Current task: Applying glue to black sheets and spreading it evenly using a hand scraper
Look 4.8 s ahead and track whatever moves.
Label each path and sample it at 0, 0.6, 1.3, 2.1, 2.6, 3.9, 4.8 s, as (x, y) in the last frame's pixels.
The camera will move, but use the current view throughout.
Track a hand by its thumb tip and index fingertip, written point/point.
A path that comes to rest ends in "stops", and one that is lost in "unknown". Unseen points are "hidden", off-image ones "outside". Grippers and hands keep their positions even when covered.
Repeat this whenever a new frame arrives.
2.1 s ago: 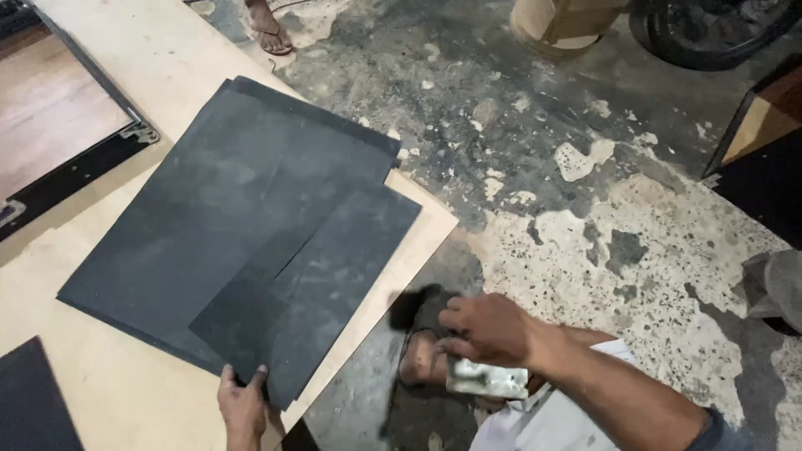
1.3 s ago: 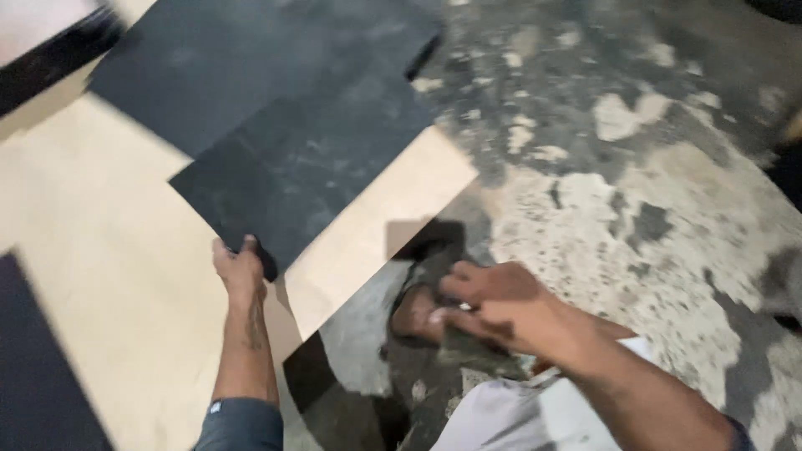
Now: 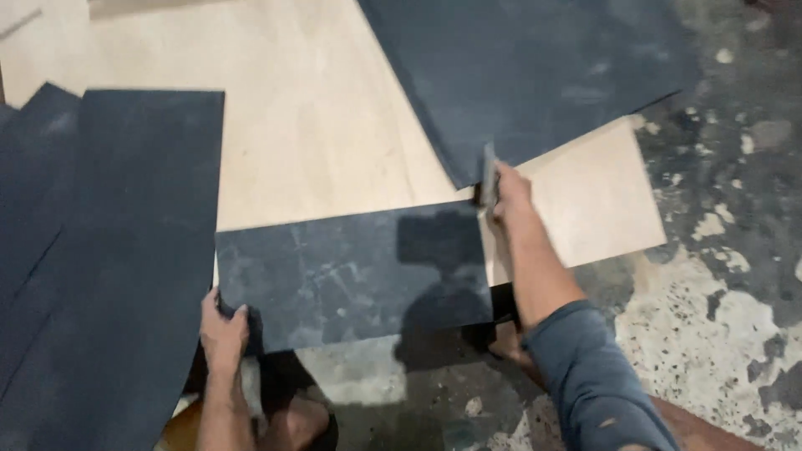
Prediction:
small rectangular black sheet: (355, 273) (371, 237) (375, 235) (382, 237) (366, 249) (383, 237) (391, 239)
flat glue-stained scraper: (489, 178) (567, 172) (499, 250) (500, 244) (567, 300) (563, 206) (563, 206)
stack of large black sheets: (526, 69) (585, 90) (597, 108) stops
left hand: (241, 307)/(217, 289) (267, 281)/(241, 263) (315, 259)/(304, 228) (282, 246)/(233, 237) (231, 315)/(231, 308) (285, 320)/(294, 278) (300, 277)/(270, 254)
right hand: (493, 162)/(495, 169) (576, 165)/(581, 165) (491, 206)/(479, 213) (495, 202)/(480, 213) (568, 252)/(536, 255) (305, 289)/(300, 256) (438, 235)/(454, 204)

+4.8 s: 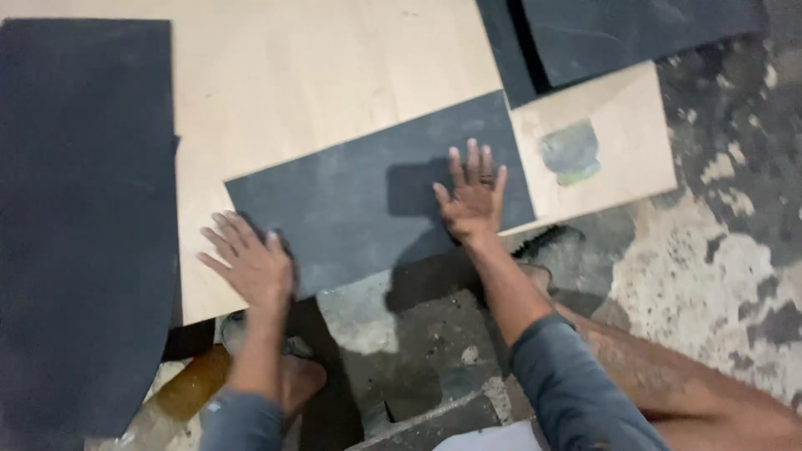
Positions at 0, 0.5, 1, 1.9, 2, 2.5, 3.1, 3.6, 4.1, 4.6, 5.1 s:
small rectangular black sheet: (382, 194) (363, 201) (380, 202) stops
flat glue-stained scraper: (570, 153) (570, 153) (635, 157) (576, 169) (585, 167) (629, 188) (515, 205) (527, 189) (558, 186) (565, 176) (474, 124)
plastic bottle of yellow glue: (173, 403) (173, 403) (173, 403) outside outside (263, 303) (92, 331) (116, 296) (169, 217) (256, 173) (284, 203)
left hand: (285, 238)/(249, 214) (317, 261)/(284, 236) (247, 334)/(249, 346) outside outside (296, 348)/(236, 275) (212, 276)/(212, 252) (233, 256)/(224, 243) (291, 186)/(273, 178) (355, 166)/(352, 125) (349, 211)/(342, 136)
right hand: (434, 188)/(451, 153) (495, 177)/(525, 149) (663, 167)/(641, 155) (596, 171)/(594, 152) (609, 177)/(609, 155) (653, 194)/(660, 177) (524, 206)/(536, 216) (539, 192)/(548, 200) (565, 185)/(577, 205) (578, 183)/(569, 180) (491, 144)/(494, 126)

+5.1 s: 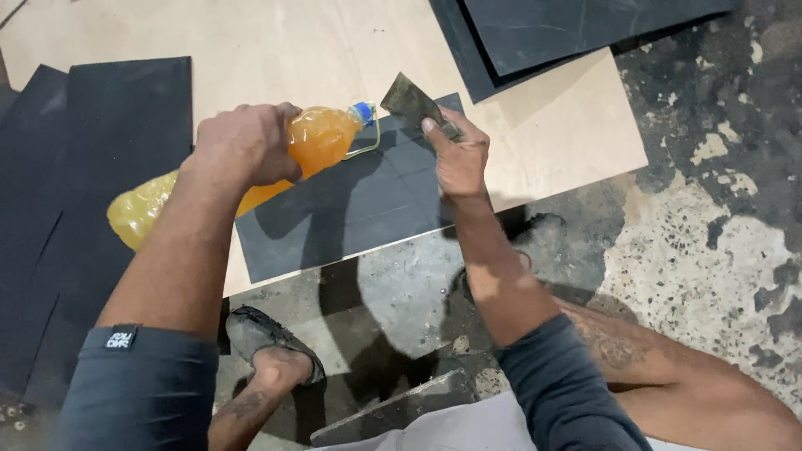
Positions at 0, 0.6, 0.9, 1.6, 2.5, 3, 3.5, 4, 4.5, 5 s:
flat glue-stained scraper: (414, 105) (394, 130) (373, 128) (337, 160) (425, 129) (431, 114) (433, 96) (435, 96) (433, 97) (429, 107)
plastic bottle of yellow glue: (244, 169) (70, 197) (82, 150) (135, 134) stops
left hand: (298, 176)/(294, 118) (142, 187)/(49, 164) (143, 138)/(42, 156) (279, 181)/(250, 166) (327, 203)/(315, 175) (326, 203)/(313, 175) stops
right hand: (426, 119)/(431, 105) (402, 136)/(401, 125) (383, 135)/(380, 126) (350, 165)/(347, 157) (435, 146)/(433, 144) (437, 114)/(436, 119) (462, 89)/(451, 94) (453, 85)/(446, 89) (463, 91)/(459, 105) (444, 95)/(443, 105)

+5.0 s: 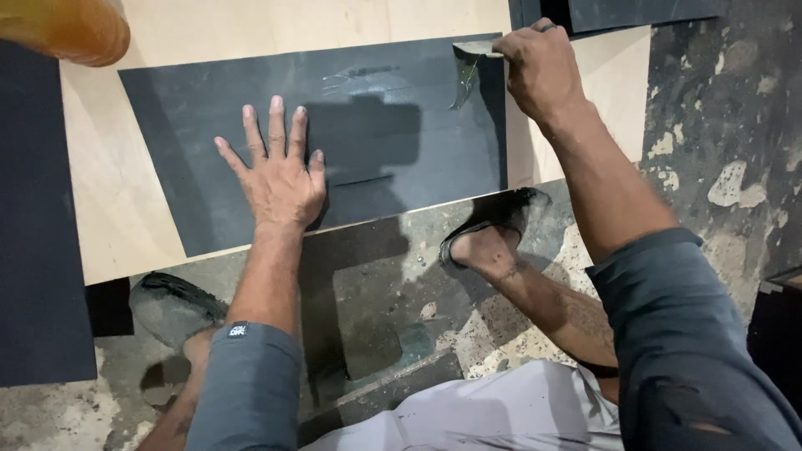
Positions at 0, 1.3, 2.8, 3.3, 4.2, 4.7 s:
flat glue-stained scraper: (480, 49) (485, 130) (490, 165) (487, 178) (480, 81) (461, 43)
left hand: (319, 152)/(302, 107) (320, 149)/(303, 109) (455, 219)/(475, 183) (446, 210)/(466, 190) (435, 216)/(426, 153) (434, 214)/(423, 153)
right hand: (509, 40)/(497, 51) (516, 129)/(497, 132) (511, 165)/(497, 160) (515, 184)/(498, 180) (508, 82)/(492, 87) (490, 50)/(473, 44)

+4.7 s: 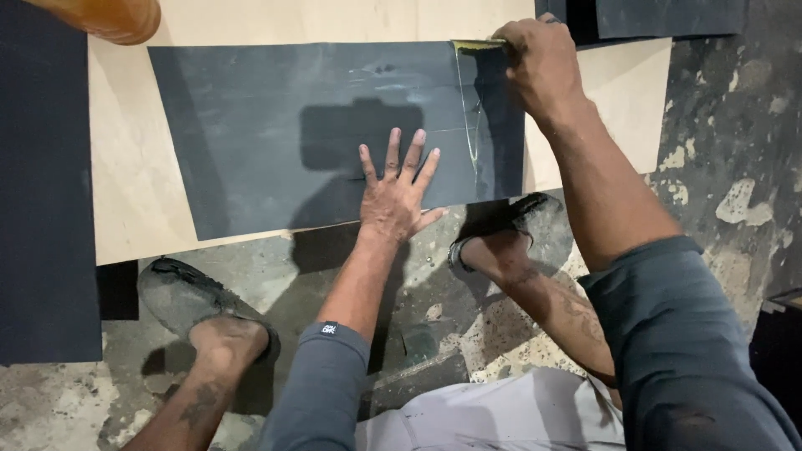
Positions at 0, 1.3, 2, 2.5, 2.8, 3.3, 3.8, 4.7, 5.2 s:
flat glue-stained scraper: (482, 44) (476, 56) (447, 57) (450, 82) (467, 98) (470, 131) (468, 163) (469, 206) (531, 175)
left hand: (445, 213)/(438, 152) (445, 212)/(436, 150) (381, 151)/(335, 93) (377, 147)/(335, 91) (378, 144)/(335, 91) (384, 146)/(336, 91) (392, 156)/(336, 91) (400, 191)/(352, 100) (412, 183)/(359, 99)
right hand: (511, 52)/(494, 46) (480, 56)/(484, 88) (467, 59)/(458, 65) (475, 72)/(462, 78) (482, 94)/(478, 94) (481, 140)/(478, 132) (480, 175)/(473, 164) (480, 220)/(472, 201) (571, 185)/(554, 181)

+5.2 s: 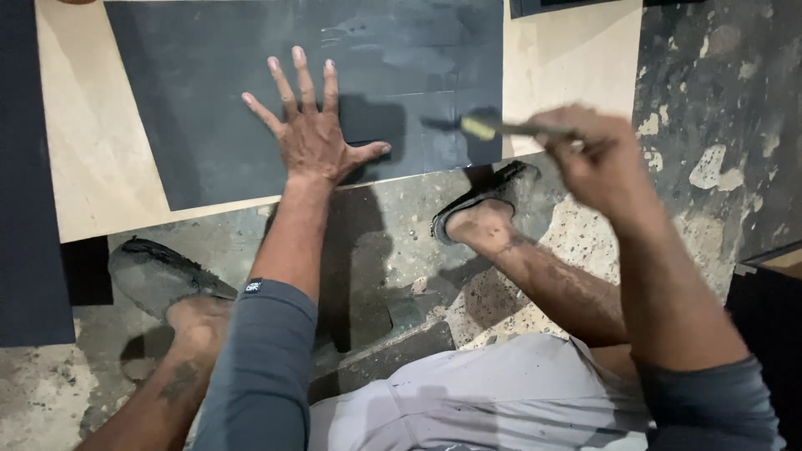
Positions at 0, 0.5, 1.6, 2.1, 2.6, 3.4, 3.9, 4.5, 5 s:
flat glue-stained scraper: (504, 128) (455, 15) (392, 26) (386, 14) (388, 74) (402, 138) (419, 199) (430, 32) (477, 12)
left hand: (388, 149)/(328, 60) (400, 176)/(349, 87) (398, 171)/(350, 87) (398, 172)/(350, 87) (398, 168)/(351, 87) (372, 135)/(353, 86) (372, 137)/(353, 87) (375, 142)/(354, 84) (373, 129)/(341, 81)
right hand: (543, 137)/(526, 132) (493, 23)/(475, 28) (427, 36)/(410, 22) (423, 21)/(399, 13) (418, 79)/(399, 76) (417, 152)/(408, 145) (440, 208)/(427, 196) (460, 41)/(438, 37) (498, 31)/(492, 43)

